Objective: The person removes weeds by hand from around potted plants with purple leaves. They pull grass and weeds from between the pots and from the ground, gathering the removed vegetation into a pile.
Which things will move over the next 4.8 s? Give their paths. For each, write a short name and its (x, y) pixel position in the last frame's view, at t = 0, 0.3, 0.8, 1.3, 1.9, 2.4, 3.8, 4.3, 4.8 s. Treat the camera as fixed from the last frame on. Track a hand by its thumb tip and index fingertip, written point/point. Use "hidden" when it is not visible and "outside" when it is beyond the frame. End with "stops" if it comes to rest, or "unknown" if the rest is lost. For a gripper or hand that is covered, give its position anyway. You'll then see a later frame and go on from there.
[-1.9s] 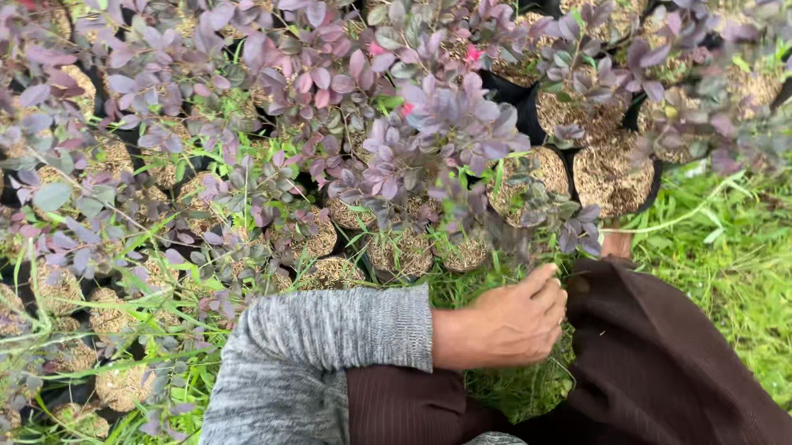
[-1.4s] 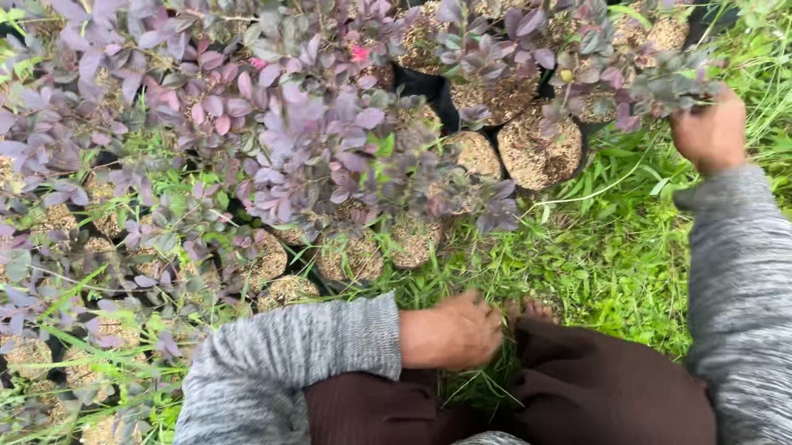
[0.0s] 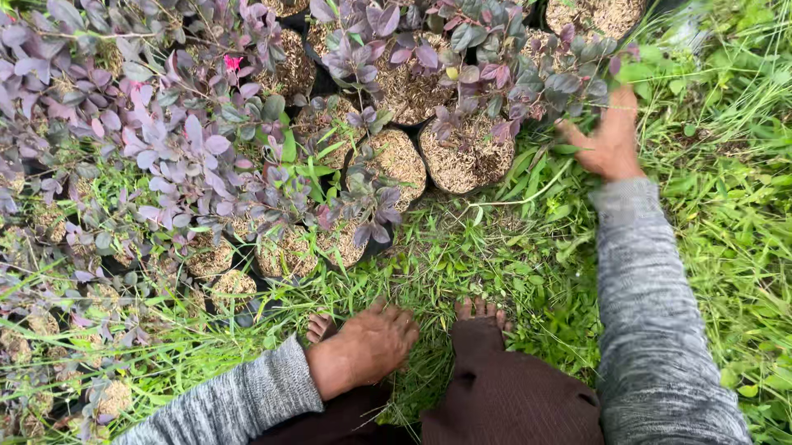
bunch of leafy green weeds: (643, 72) (599, 110) (586, 165) (599, 123) (510, 218) (556, 209) (555, 235) hidden hidden
small tuft of grass and weeds: hidden hidden hidden hidden hidden hidden (422, 258) (403, 291) (415, 340)
left hand: (405, 363)/(415, 322) (404, 356)/(419, 323) (411, 351)/(423, 316) (429, 349)/(438, 320) (433, 337)/(442, 310) (438, 341)/(439, 324) (413, 247)/(387, 212) (391, 278)/(386, 282) (354, 326)/(362, 299)
right hand: (565, 127)/(606, 84) (568, 122)/(574, 122) (550, 190)/(577, 163) (566, 132)/(565, 134) (493, 226)/(510, 172) (526, 228)/(537, 234) (501, 293)/(513, 277) (406, 257)/(399, 248) (418, 300)/(416, 297)

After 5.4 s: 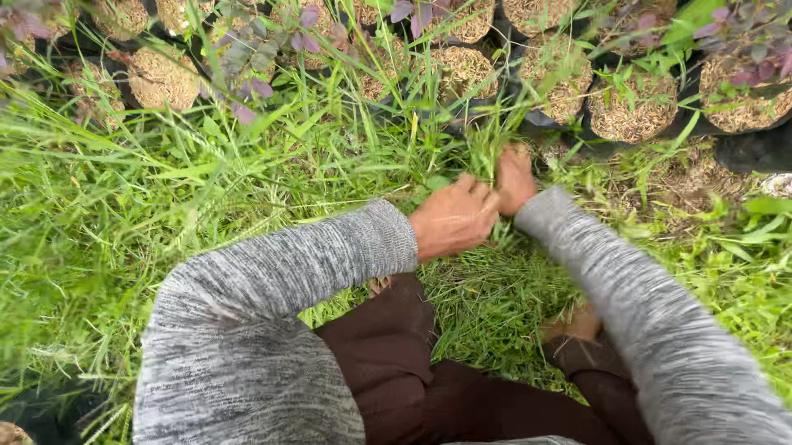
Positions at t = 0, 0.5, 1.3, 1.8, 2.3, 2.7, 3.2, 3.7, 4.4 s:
large clump of long grass: (485, 161) (467, 175) (476, 203) (459, 189) (460, 201) (472, 227) (468, 229) (441, 259) (530, 250)
left hand: (479, 226)/(475, 208) (507, 210)/(497, 176) (466, 240)/(466, 168) (454, 230)/(416, 198) (447, 216)/(431, 214) (451, 235)/(436, 236) (445, 238)/(430, 240) (405, 265)/(405, 246) (304, 272)/(296, 259)
right hand: (490, 178)/(498, 156) (468, 176)/(470, 162) (485, 212)/(496, 221) (463, 201)/(469, 165) (455, 219)/(461, 189) (469, 243)/(467, 212) (471, 243)/(467, 227) (461, 283)/(477, 269) (545, 234)/(523, 204)

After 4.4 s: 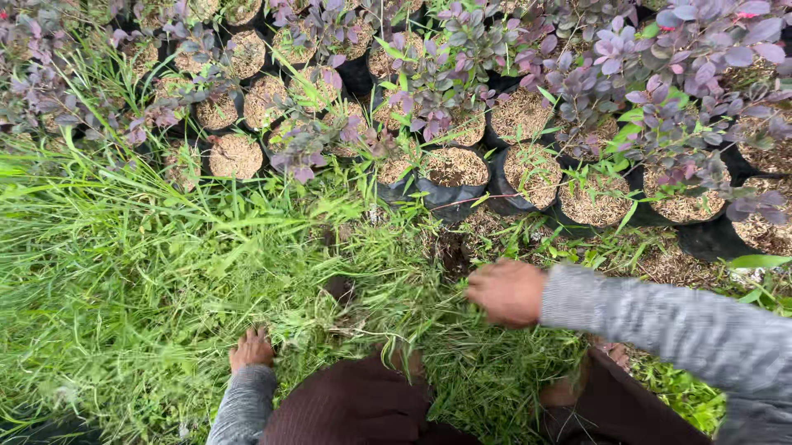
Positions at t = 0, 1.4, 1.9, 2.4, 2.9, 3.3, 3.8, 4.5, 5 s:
left hand: (265, 341)/(259, 327) (481, 225)/(493, 183) (486, 224)/(490, 203) (526, 206)/(547, 184) (489, 197)/(481, 178) (495, 190)/(492, 162) (493, 191)/(491, 160) (492, 188)/(491, 156) (487, 183)/(489, 157)
right hand: (489, 319)/(471, 290) (498, 301)/(510, 304) (562, 171)/(574, 169) (558, 165)/(566, 160) (539, 179)/(536, 171) (510, 163)/(509, 145) (534, 138)/(533, 147) (587, 168)/(608, 176) (599, 152)/(608, 143)

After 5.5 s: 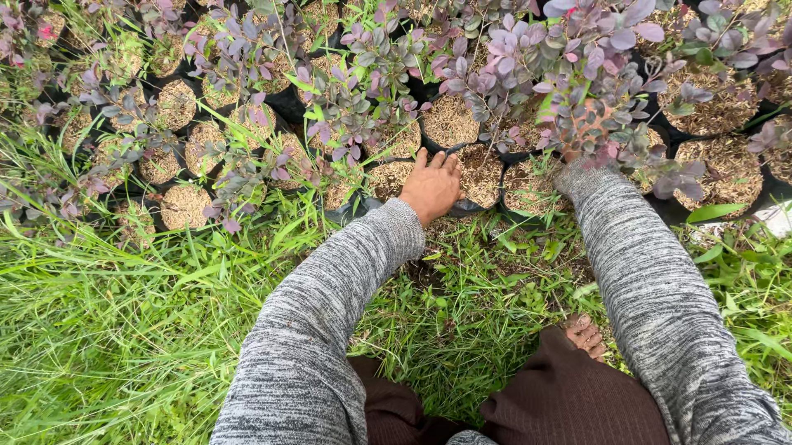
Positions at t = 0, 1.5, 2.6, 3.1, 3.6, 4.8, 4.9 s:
broad-leaved green weed: (557, 109) (580, 127) (697, 247) (778, 265) (553, 271) stops
long-bladed grass weed: hidden hidden hidden hidden (338, 186) (318, 183) (317, 186)
left hand: (462, 193)/(456, 164) (523, 187)/(523, 166) (505, 208)/(515, 179) (509, 200)/(507, 184) (403, 245)/(408, 231) (351, 198)/(328, 189) (351, 197)/(328, 184)
right hand: (554, 131)/(562, 117) (549, 141)/(555, 115) (619, 245)/(625, 247) (731, 259)/(739, 253) (616, 323)/(640, 315) (341, 218)/(344, 211) (344, 214)/(346, 207)

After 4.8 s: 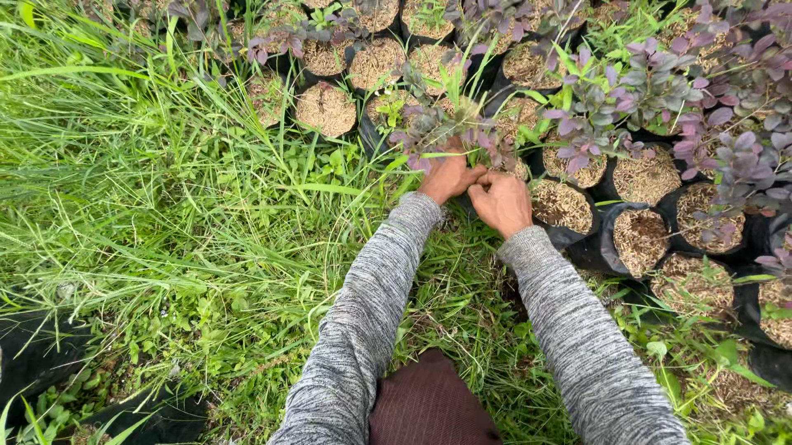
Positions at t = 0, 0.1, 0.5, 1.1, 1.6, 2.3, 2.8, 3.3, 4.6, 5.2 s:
long-bladed grass weed: (476, 142) (473, 144) (469, 143) (463, 158) (473, 161) (485, 156) (490, 150) (495, 154) (402, 189) (396, 185)
left hand: (479, 171)/(456, 149) (480, 170)/(460, 145) (480, 172)/(471, 157) (462, 164)/(463, 166) (472, 176)/(466, 166) (476, 191)/(476, 164) (479, 190)/(474, 167) (479, 194)/(479, 169) (394, 189)/(404, 190) (399, 193)/(412, 201)
right hand: (475, 187)/(477, 182) (480, 185)/(481, 179) (480, 180)/(493, 171) (471, 183)/(481, 164) (479, 191)/(485, 168) (480, 172)/(492, 172) (483, 166)/(490, 171) (489, 166)/(489, 186) (503, 221)/(524, 187) (507, 214)/(524, 191)

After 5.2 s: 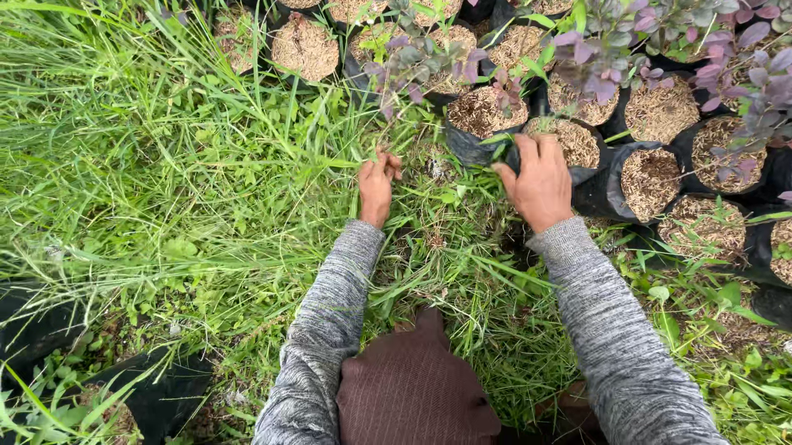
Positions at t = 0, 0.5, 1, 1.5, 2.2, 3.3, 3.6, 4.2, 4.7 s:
long-bladed grass weed: (377, 148) (370, 177) (251, 252) (190, 284) hidden hidden hidden hidden hidden
handful of long grass blades: hidden hidden (386, 166) (395, 130) (392, 141) (219, 221) (184, 234) hidden hidden
left hand: (382, 157)/(396, 165) (367, 190)/(378, 208) (292, 225)/(234, 223) (422, 145)/(415, 128) (404, 141)/(394, 155) (249, 197)/(199, 213) (447, 230)/(451, 183) (484, 214)/(490, 195) (484, 237)/(487, 229)
right hand: (497, 175)/(515, 149) (507, 166)/(506, 153) (512, 166)/(510, 149) (509, 169)/(511, 149) (515, 160)/(517, 146) (494, 181)/(502, 146) stops

